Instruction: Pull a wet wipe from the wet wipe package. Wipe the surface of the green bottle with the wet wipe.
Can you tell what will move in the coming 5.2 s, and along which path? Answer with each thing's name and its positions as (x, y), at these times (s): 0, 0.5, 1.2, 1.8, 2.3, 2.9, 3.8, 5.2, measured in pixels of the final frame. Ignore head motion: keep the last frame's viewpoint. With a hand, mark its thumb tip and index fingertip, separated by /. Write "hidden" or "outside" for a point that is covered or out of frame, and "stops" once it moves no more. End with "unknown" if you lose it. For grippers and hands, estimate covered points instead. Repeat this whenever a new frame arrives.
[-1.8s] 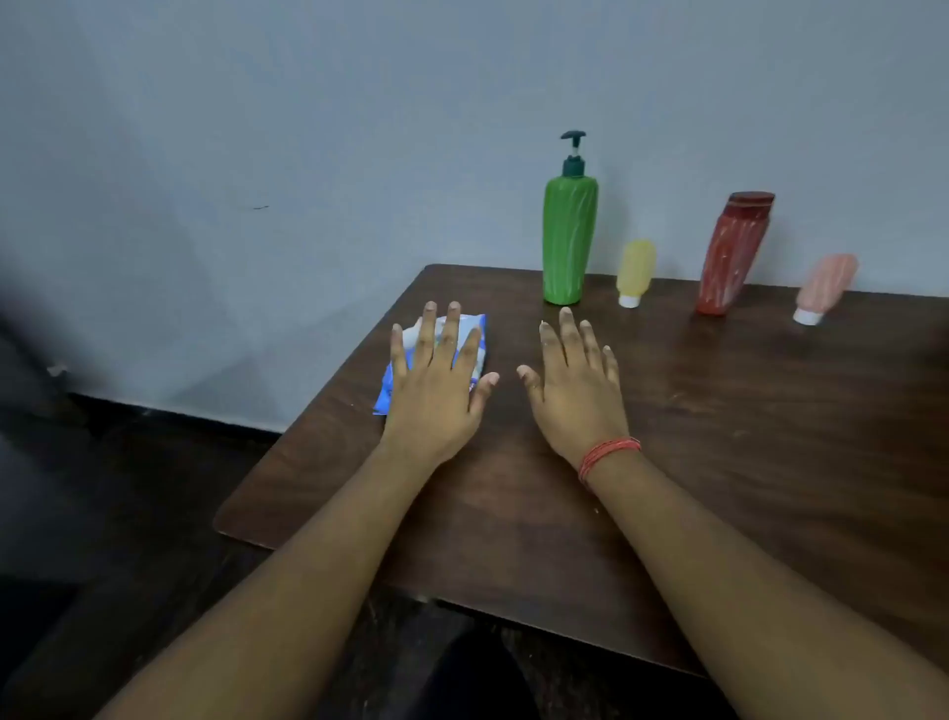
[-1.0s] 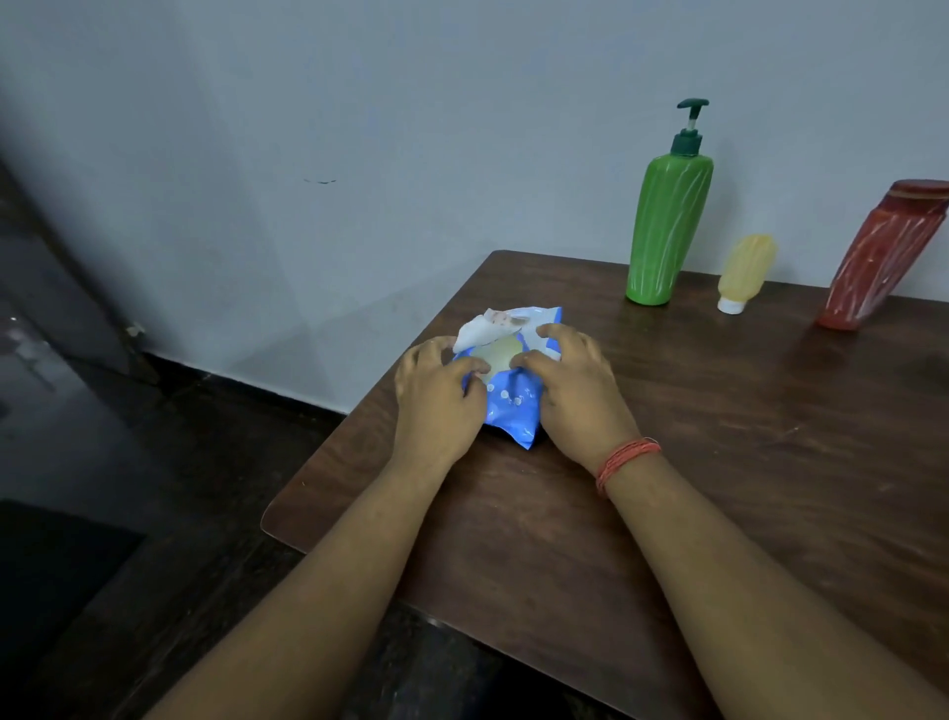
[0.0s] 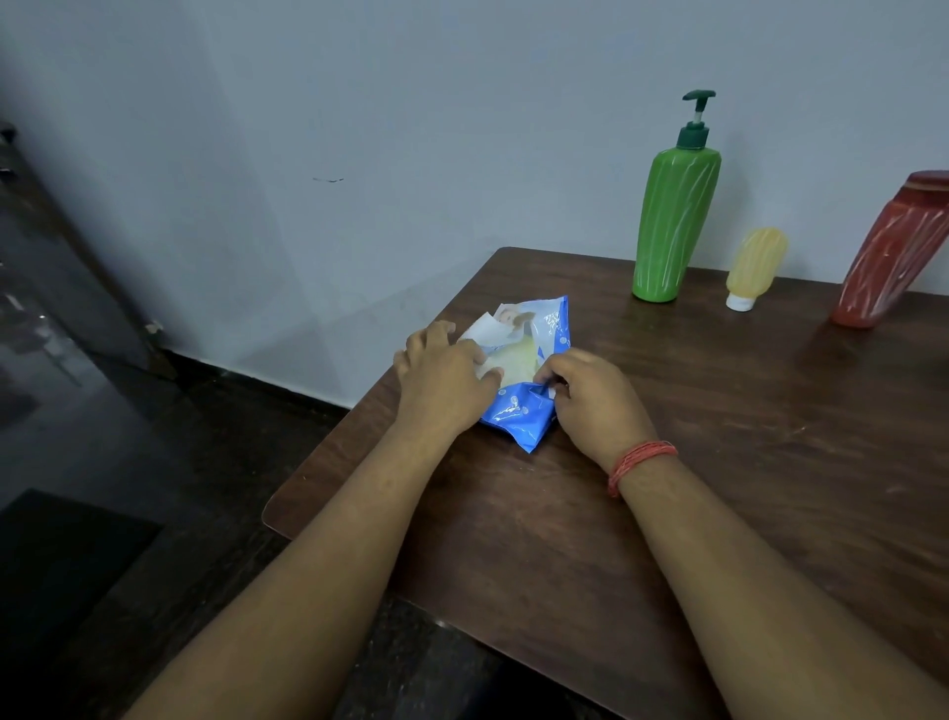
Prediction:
white wet wipe: (509, 364) (507, 358) (531, 295) (814, 392) (815, 388) (784, 398) (806, 426) (890, 370)
green pump bottle: (676, 214) (676, 214) (676, 214) (676, 214) (676, 214) (676, 214) (676, 214) (693, 229)
left hand: (494, 365)/(483, 354) (486, 331)/(488, 336) (492, 265)/(498, 263) (755, 344)/(772, 350) (755, 339)/(784, 368) (757, 372)/(723, 315) (741, 401)/(778, 397) (713, 302)/(658, 270)
right hand: (564, 389)/(539, 385) (560, 383)/(538, 382) (575, 366)/(550, 337) (832, 368)/(814, 364) (814, 400)/(807, 344) (802, 384)/(808, 346) (860, 374)/(831, 360) (860, 384)/(868, 353)

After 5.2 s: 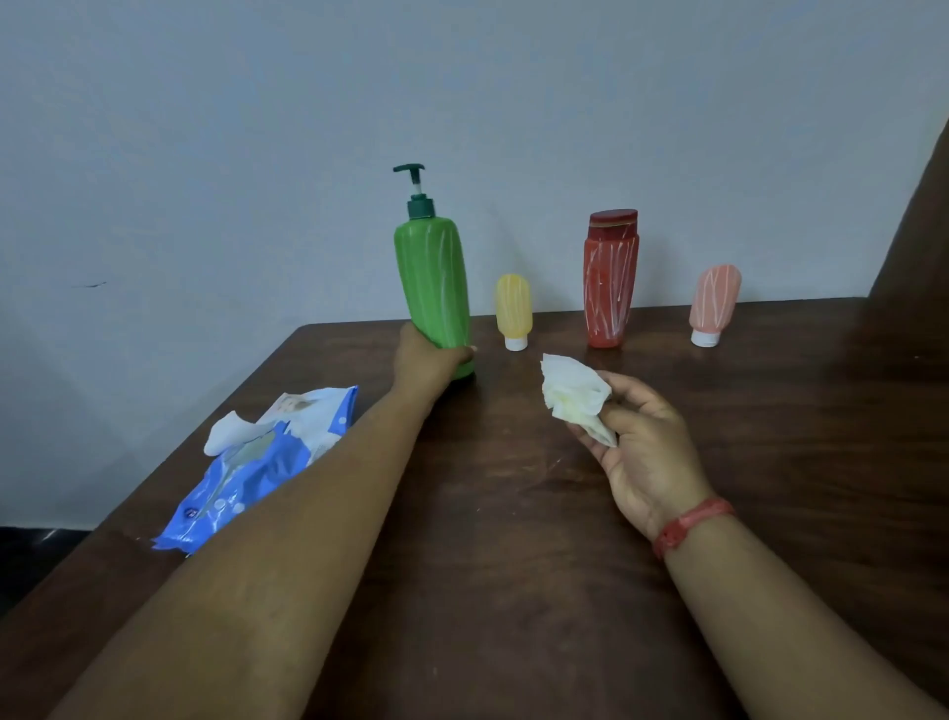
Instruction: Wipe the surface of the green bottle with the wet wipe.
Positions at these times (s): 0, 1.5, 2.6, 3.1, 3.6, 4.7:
white wet wipe: (575, 395) (576, 341) (557, 375) (561, 364) (515, 417) (486, 464)
green pump bottle: (434, 285) (512, 387) (516, 390) (510, 391) (479, 376) (436, 365)
left hand: (479, 349)/(430, 326) (538, 480)/(496, 422) (526, 490)/(505, 415) (518, 487)/(506, 415) (490, 460)/(488, 404) (459, 424)/(473, 401)
right hand: (586, 406)/(580, 377) (592, 352)/(591, 325) (582, 370)/(569, 355) (577, 360)/(568, 345) (532, 407)/(523, 395) (493, 451)/(488, 446)

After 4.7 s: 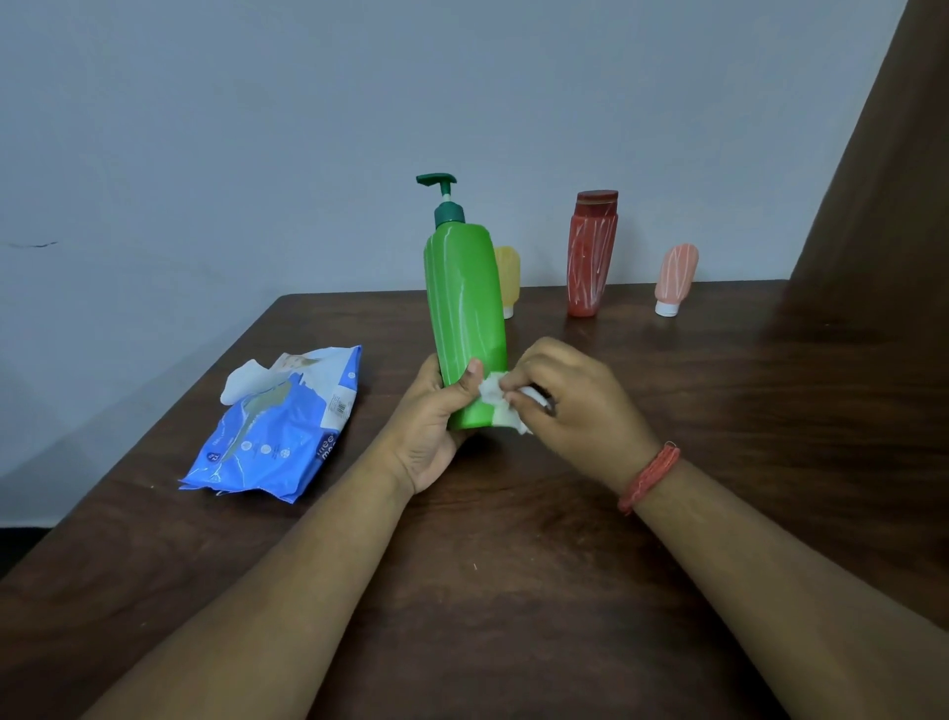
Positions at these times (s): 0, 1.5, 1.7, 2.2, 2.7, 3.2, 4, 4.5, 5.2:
white wet wipe: (506, 401) (543, 342) (549, 334) (568, 333) (602, 294) (613, 285) (570, 313) (563, 328) (550, 338)
green pump bottle: (464, 312) (520, 327) (526, 329) (535, 333) (548, 338) (554, 338) (540, 337) (540, 334) (534, 333)
left hand: (482, 366)/(485, 351) (511, 391)/(510, 364) (515, 395)/(512, 366) (522, 398)/(516, 367) (536, 407)/(526, 368) (537, 408)/(527, 364) (528, 405)/(518, 365) (529, 402)/(516, 365) (522, 398)/(511, 364)
right hand: (512, 389)/(508, 384) (554, 338)/(551, 329) (561, 329)/(559, 321) (586, 320)/(580, 315) (624, 286)/(619, 276) (638, 273)/(632, 263) (594, 307)/(587, 306) (580, 323)/(571, 318) (564, 329)/(559, 328)

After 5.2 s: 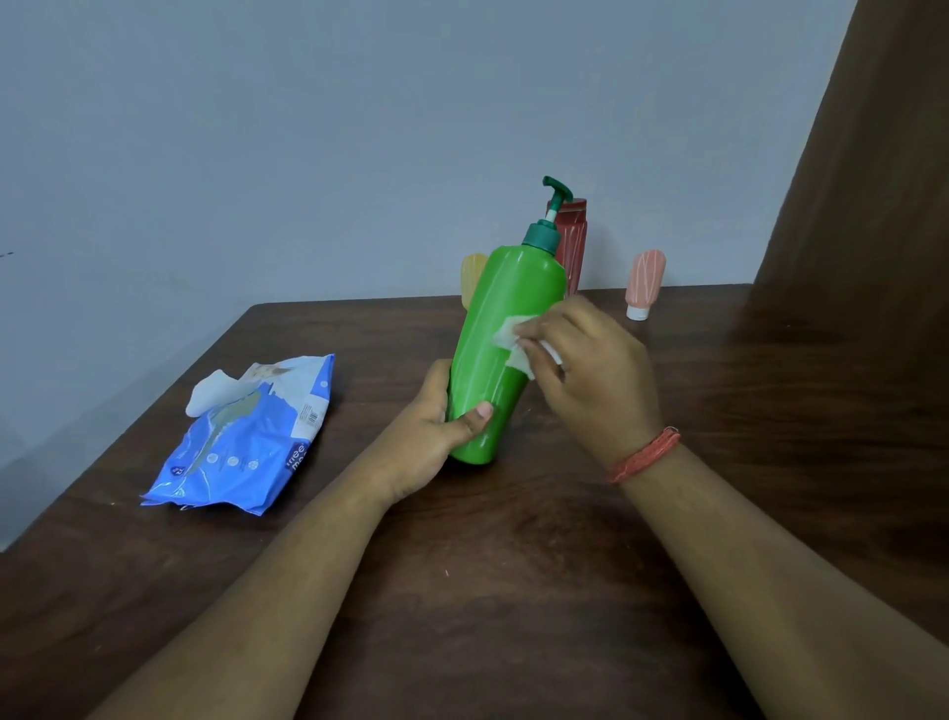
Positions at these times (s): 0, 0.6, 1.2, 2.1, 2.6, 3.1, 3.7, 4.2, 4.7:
white wet wipe: (519, 343) (494, 372) (496, 371) (464, 417) (463, 419) (442, 425) (464, 392) (441, 420) (437, 419)
green pump bottle: (504, 338) (498, 336) (490, 336) (445, 322) (451, 325) (452, 326) stops
left hand: (493, 403)/(483, 369) (487, 399)/(479, 369) (482, 397)/(475, 370) (451, 378)/(452, 364) (452, 382)/(447, 356) (413, 356)/(452, 359) (416, 359)/(440, 370) (428, 362)/(438, 359) (432, 361)/(439, 370)
right hand: (532, 334)/(528, 333) (505, 365)/(502, 362) (503, 368)/(501, 365) (470, 406)/(467, 402) (468, 404)/(464, 398) (455, 415)/(455, 413) (473, 381)/(472, 379) (452, 416)/(452, 412) (450, 415)/(448, 413)

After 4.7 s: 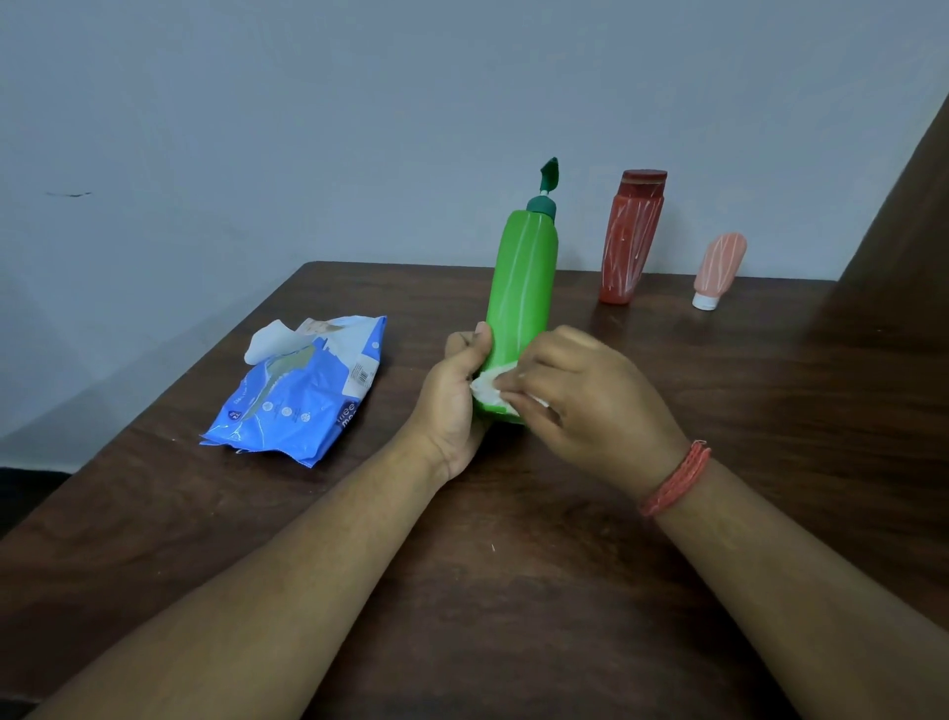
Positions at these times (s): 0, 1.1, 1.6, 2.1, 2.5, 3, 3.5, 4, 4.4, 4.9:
white wet wipe: (494, 389) (510, 364) (514, 368) (525, 358) (509, 361) (538, 338) (556, 323) (577, 319) (553, 324) (560, 317)
green pump bottle: (520, 300) (543, 303) (518, 294) (524, 295) (548, 304) (564, 310) (575, 318) (575, 319) (571, 319) (559, 314)
left hand: (490, 329)/(496, 340) (492, 327)/(508, 345) (463, 317)/(507, 325) (477, 319)/(502, 327) (507, 334)/(500, 353) (517, 338)/(513, 353) (533, 339)/(530, 358) (529, 338)/(528, 362) (544, 347)/(526, 360) (565, 387)/(530, 351)
right hand: (508, 387)/(505, 384) (531, 362)/(532, 363) (528, 361)/(528, 358) (538, 350)/(535, 348) (527, 361)/(528, 361) (555, 340)/(555, 332) (571, 325)/(568, 313) (589, 315)/(585, 301) (577, 324)/(574, 314) (595, 313)/(579, 294)

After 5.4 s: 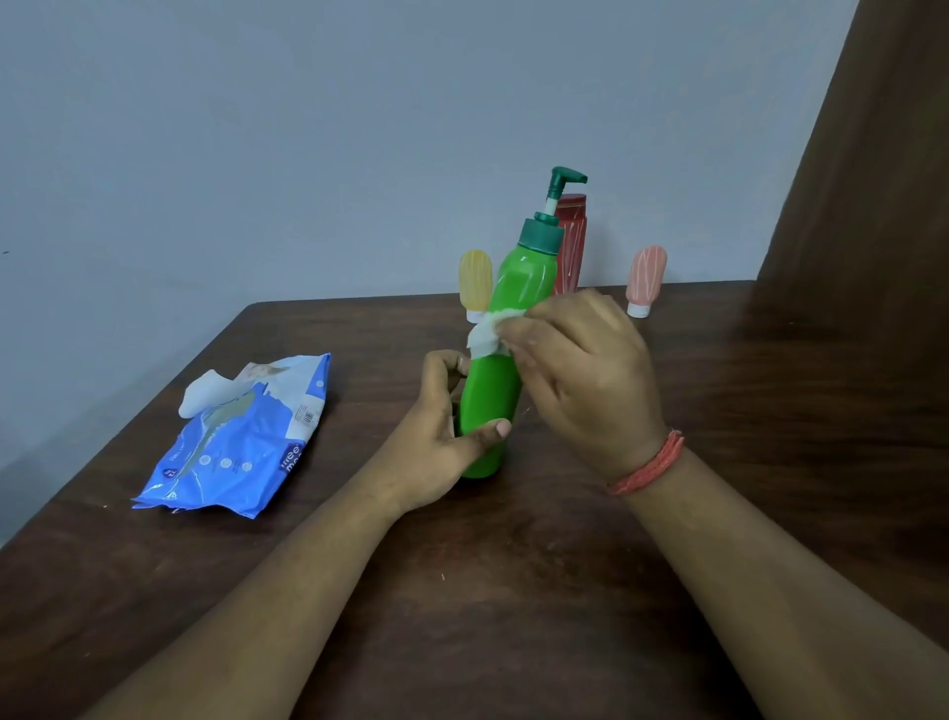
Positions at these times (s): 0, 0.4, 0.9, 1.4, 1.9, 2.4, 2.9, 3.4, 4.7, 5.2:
white wet wipe: (491, 334) (552, 281) (550, 276) (547, 294) (559, 290) (531, 306) (542, 297) (550, 293) (505, 311) (576, 269)
green pump bottle: (507, 341) (523, 344) (521, 341) (514, 338) (513, 340) (491, 340) (488, 348) (484, 344) (471, 319) (509, 331)
left hand: (508, 422)/(476, 374) (513, 427)/(489, 382) (516, 423)/(491, 375) (511, 416)/(486, 373) (509, 418)/(481, 371) (487, 412)/(475, 363) (490, 407)/(481, 346) (486, 401)/(476, 330) (454, 380)/(441, 349) (493, 396)/(484, 360)
right hand: (525, 324)/(514, 322) (586, 273)/(574, 264) (583, 274)/(572, 257) (563, 291)/(557, 289) (577, 284)/(568, 283) (551, 301)/(545, 295) (561, 274)/(553, 262) (560, 276)/(550, 262) (541, 302)/(528, 293) (601, 267)/(590, 260)

